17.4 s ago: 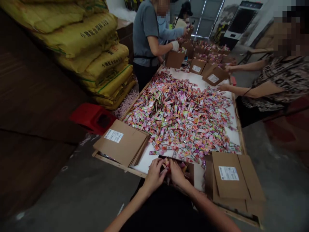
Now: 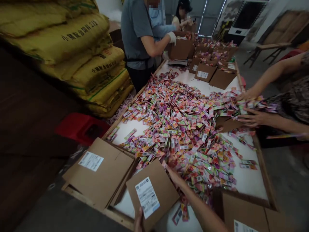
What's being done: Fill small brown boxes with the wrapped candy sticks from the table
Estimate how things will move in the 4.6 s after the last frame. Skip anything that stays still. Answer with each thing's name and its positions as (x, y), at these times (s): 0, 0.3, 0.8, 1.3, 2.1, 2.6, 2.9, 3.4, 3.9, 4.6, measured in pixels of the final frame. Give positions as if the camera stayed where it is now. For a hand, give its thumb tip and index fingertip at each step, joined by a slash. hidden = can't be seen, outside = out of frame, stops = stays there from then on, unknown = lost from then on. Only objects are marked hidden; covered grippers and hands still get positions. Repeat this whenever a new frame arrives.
small brown cardboard box: (152, 194) (152, 196) (150, 195) (154, 200) (162, 212) (165, 215) (163, 212) (166, 210) (166, 211) (162, 213)
large bunch of wrapped candy sticks: (172, 169) (174, 169) (168, 185) (161, 208) (158, 211) (166, 210) (164, 212) (164, 212) (158, 212) (161, 217)

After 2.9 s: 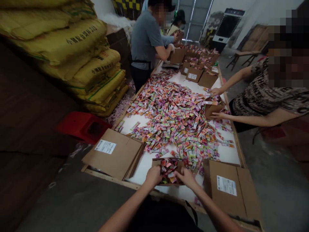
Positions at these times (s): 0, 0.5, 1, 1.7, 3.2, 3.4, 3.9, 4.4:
small brown cardboard box: (168, 172) (170, 170) (170, 170) (168, 168) (167, 175) (167, 179) (169, 179) (169, 176)
handful of wrapped candy sticks: hidden hidden hidden hidden hidden hidden (155, 142) (162, 168)
left hand: (161, 174)/(160, 171) (156, 173)/(157, 172) (156, 172)/(157, 169) (161, 179)/(157, 157) (152, 182)/(154, 177) (150, 187)/(154, 171) (151, 188)/(154, 170) (155, 181)/(154, 163)
right hand: (179, 170)/(181, 173) (180, 171)/(181, 171) (172, 175)/(169, 168) (174, 176)/(179, 157) (184, 155)/(185, 150) (169, 156)/(165, 143) (160, 142)/(158, 139) (172, 167)/(167, 159)

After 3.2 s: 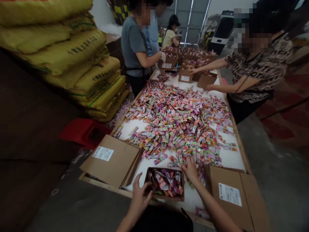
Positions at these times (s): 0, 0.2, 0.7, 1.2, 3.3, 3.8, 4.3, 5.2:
small brown cardboard box: (165, 184) (166, 186) (166, 184) (165, 185) (197, 80) stops
small brown cardboard box: (237, 197) (237, 197) (237, 197) (237, 197) (237, 197) (244, 198) (255, 200) (161, 188)
handful of wrapped candy sticks: hidden hidden (153, 148) (159, 177) hidden hidden hidden hidden
left hand: (148, 192)/(151, 187) (147, 197)/(151, 179) (148, 199)/(151, 178) (152, 191)/(151, 171) (159, 187)/(160, 181) (161, 191)/(163, 187) (155, 187)/(157, 181) (134, 177)/(136, 171)
right hand: (183, 161)/(184, 156) (168, 162)/(163, 149) (158, 148)/(156, 145) (169, 176)/(164, 167) unknown

